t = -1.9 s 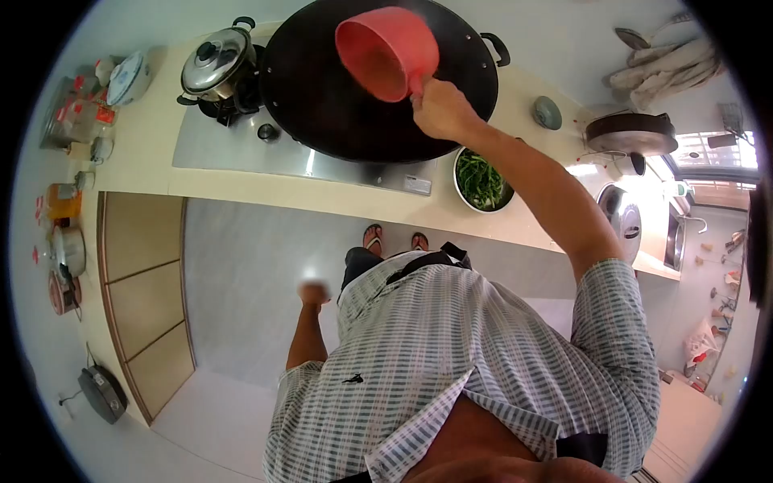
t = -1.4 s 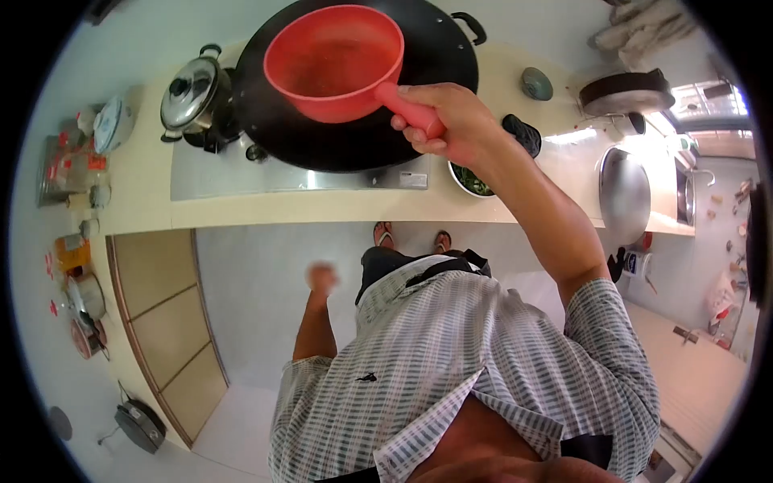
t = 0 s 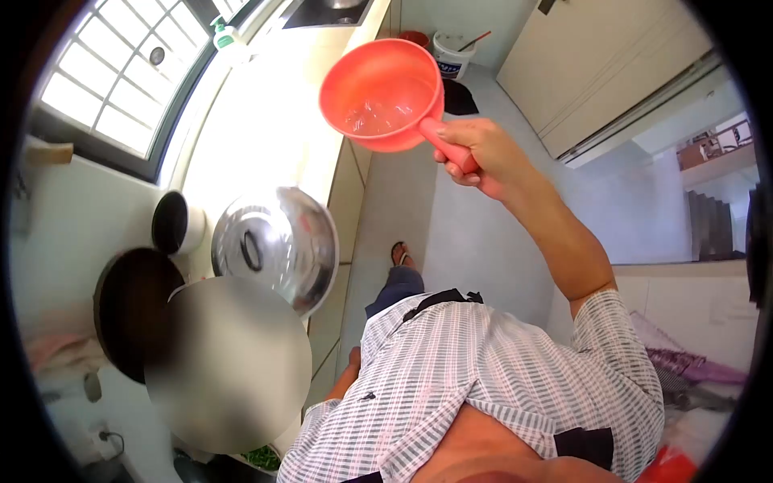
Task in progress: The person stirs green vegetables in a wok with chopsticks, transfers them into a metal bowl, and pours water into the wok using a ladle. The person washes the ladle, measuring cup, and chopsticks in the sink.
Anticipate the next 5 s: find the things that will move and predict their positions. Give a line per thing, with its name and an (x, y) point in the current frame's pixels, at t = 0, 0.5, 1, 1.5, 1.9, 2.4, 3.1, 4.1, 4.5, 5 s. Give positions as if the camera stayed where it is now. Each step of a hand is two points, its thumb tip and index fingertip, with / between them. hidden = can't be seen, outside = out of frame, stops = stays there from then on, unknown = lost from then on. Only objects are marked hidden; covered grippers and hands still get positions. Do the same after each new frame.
large red plastic ladle: (383, 97) outside outside outside outside outside outside outside outside outside
left hand: (367, 348)/(364, 348) (383, 244)/(382, 248) (406, 169)/(406, 173) (392, 117)/(393, 121) (398, 101)/(399, 107) (411, 91)/(415, 92) (399, 55)/(404, 57) (345, 19)/(345, 23) (339, 28)/(339, 35) (346, 24)/(344, 31)
right hand: (440, 129)/(435, 142) outside outside outside outside outside outside outside outside outside

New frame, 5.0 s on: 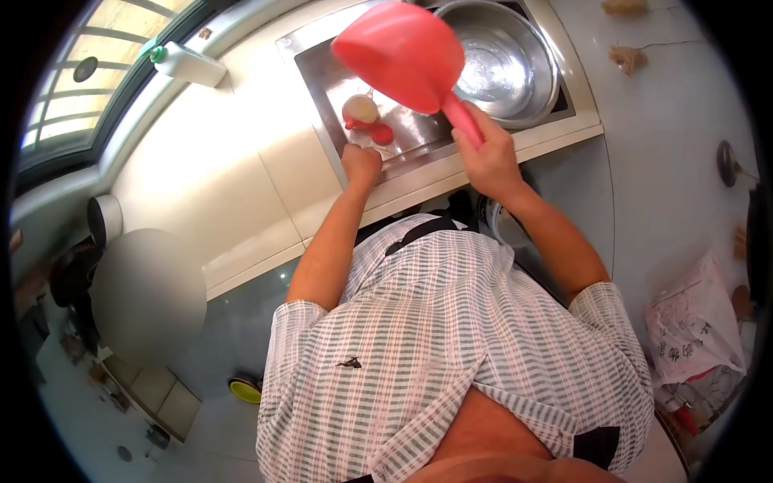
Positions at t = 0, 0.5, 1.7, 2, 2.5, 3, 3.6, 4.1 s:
large red plastic ladle: (401, 56) (485, 68) (542, 105) (546, 115) (549, 120) (550, 121) (557, 126) (556, 129)
small red and clear measuring cup: (360, 114) (363, 111) (370, 95) (375, 92) (381, 98) (377, 101) (366, 99) (367, 103)
left hand: (368, 148)/(359, 149) (364, 127)/(346, 123) (373, 88)/(364, 94) (376, 91)/(367, 95) (378, 95)/(369, 100) (375, 96)/(365, 101) stops
right hand: (458, 132)/(465, 105) (521, 149)/(527, 132) (554, 186)/(562, 176) (556, 193)/(565, 183) (558, 198)/(567, 187) (561, 198)/(568, 188) (563, 204)/(569, 195) (561, 207)/(568, 197)

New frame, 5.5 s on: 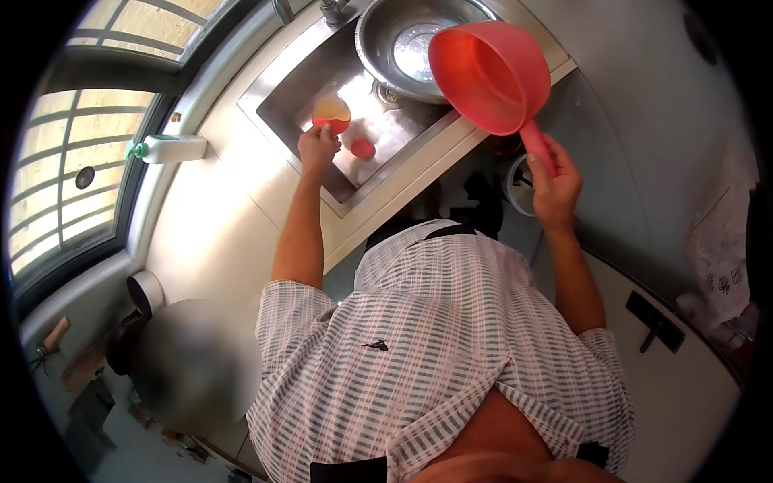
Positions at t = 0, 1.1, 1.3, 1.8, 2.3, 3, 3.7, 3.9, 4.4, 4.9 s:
large red plastic ladle: (489, 77) (495, 78) (495, 76) (491, 74) (503, 82) (540, 99) (634, 235) (626, 267) (590, 299) (568, 295)
small red and clear measuring cup: (331, 115) (300, 88) (297, 82) (308, 86) (328, 113) (337, 108) (517, 145) (555, 181) (554, 216) (540, 212)
left hand: (325, 123)/(331, 130) (296, 114)/(301, 117) (291, 112)/(298, 113) (298, 108)/(309, 112) (322, 116)/(329, 123) (329, 110)/(334, 118) (503, 160)/(499, 169) (546, 187)/(537, 191) (552, 212)/(545, 209) (531, 200)/(531, 201)
right hand: (535, 154)/(540, 140) (534, 156)/(540, 142) (534, 154)/(541, 140) (533, 153)/(540, 139) (540, 160)/(547, 148) (575, 186)/(571, 172) (622, 296)/(617, 282) (611, 321)/(608, 311) (581, 340)/(577, 336) (564, 332)/(561, 330)

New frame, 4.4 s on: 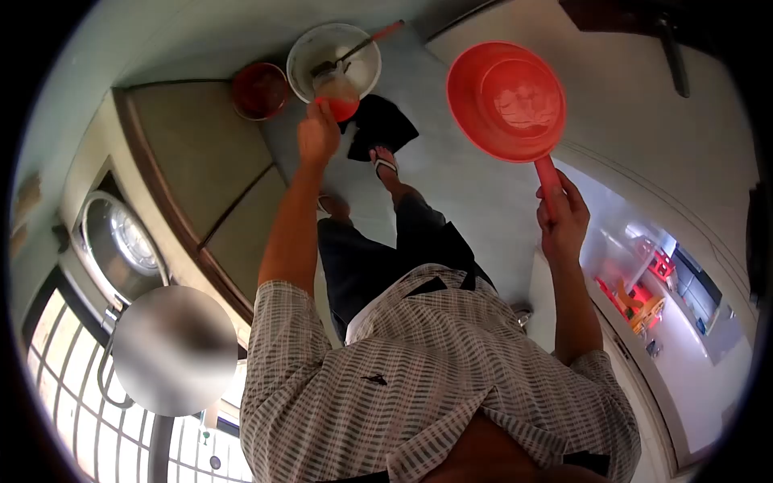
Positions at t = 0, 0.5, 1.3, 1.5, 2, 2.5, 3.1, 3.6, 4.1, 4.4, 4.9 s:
large red plastic ladle: (506, 103) (485, 117) (470, 107) (462, 91) (242, 128) (105, 280) (106, 322) (163, 416) (298, 482) outside outside
small red and clear measuring cup: (337, 98) (356, 84) (350, 96) (301, 110) (174, 329) (185, 351) (212, 305) (212, 329) (212, 329) (212, 329) hidden
left hand: (326, 105)/(323, 111) (334, 91)/(334, 95) (329, 95)/(334, 101) (302, 123)/(306, 128) (197, 352)/(208, 344) (196, 356)/(203, 348) (224, 309)/(228, 305) (277, 394)/(277, 387) (393, 398)/(394, 394) (431, 411)/(430, 407) (450, 418)/(451, 417)
right hand: (558, 183)/(552, 171) (529, 182)/(529, 173) (526, 177)/(525, 165) (529, 170)/(521, 157) (377, 171)/(364, 151) (144, 320)/(149, 291) (132, 368)/(131, 335) (188, 434)/(191, 408) outside/(314, 473) outside outside/(396, 478)

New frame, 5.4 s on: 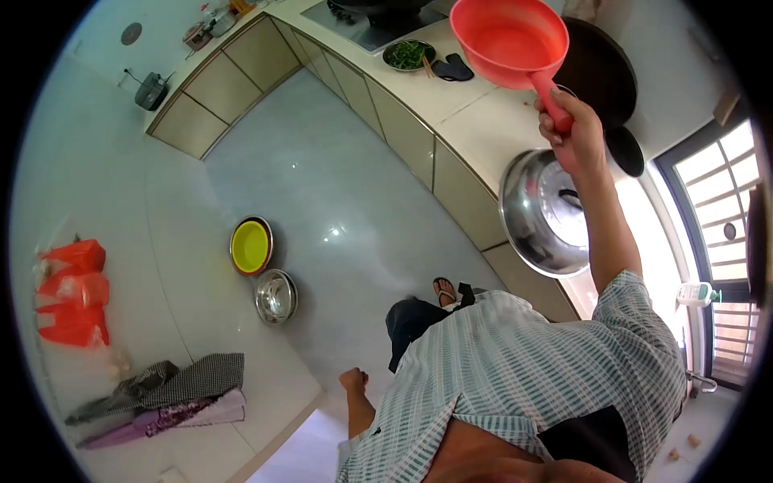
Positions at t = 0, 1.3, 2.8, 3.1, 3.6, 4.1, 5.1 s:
large red plastic ladle: (510, 40) outside (600, 147) (664, 336) (646, 462) (654, 459) (664, 409)
left hand: (358, 368)/(361, 371) (307, 229)/(306, 233) (327, 242)/(321, 239) (381, 251)/(377, 250) (536, 334)/(533, 332) (602, 382)/(598, 381) (610, 389)/(607, 388)
right hand: (556, 91)/(545, 95) outside (620, 217)/(610, 210) (640, 396)/(637, 384) (624, 477)/(615, 480) (630, 476)/(632, 471) (649, 427)/(651, 425)

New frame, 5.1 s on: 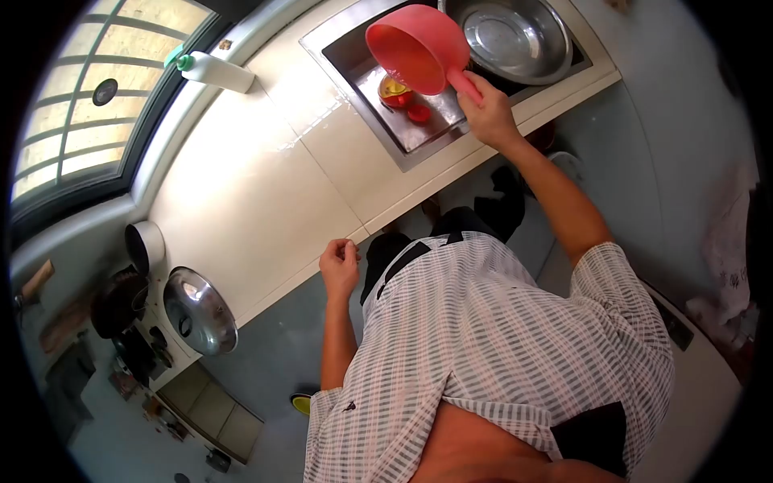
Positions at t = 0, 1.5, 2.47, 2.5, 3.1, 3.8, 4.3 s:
large red plastic ladle: (418, 50) (360, 68) (183, 236) (183, 235) (183, 244) stops
left hand: (351, 241)/(353, 244) (353, 250)/(354, 251) (294, 385)/(297, 385) (292, 387)/(295, 386) (195, 394)/(198, 393) (164, 360)/(169, 355) (163, 371)/(163, 369)
right hand: (463, 90)/(466, 73) (440, 110)/(418, 115) (204, 245)/(207, 243) (204, 244)/(207, 243) (161, 266)/(177, 266) (200, 370)/(200, 364) (209, 382)/(206, 377)

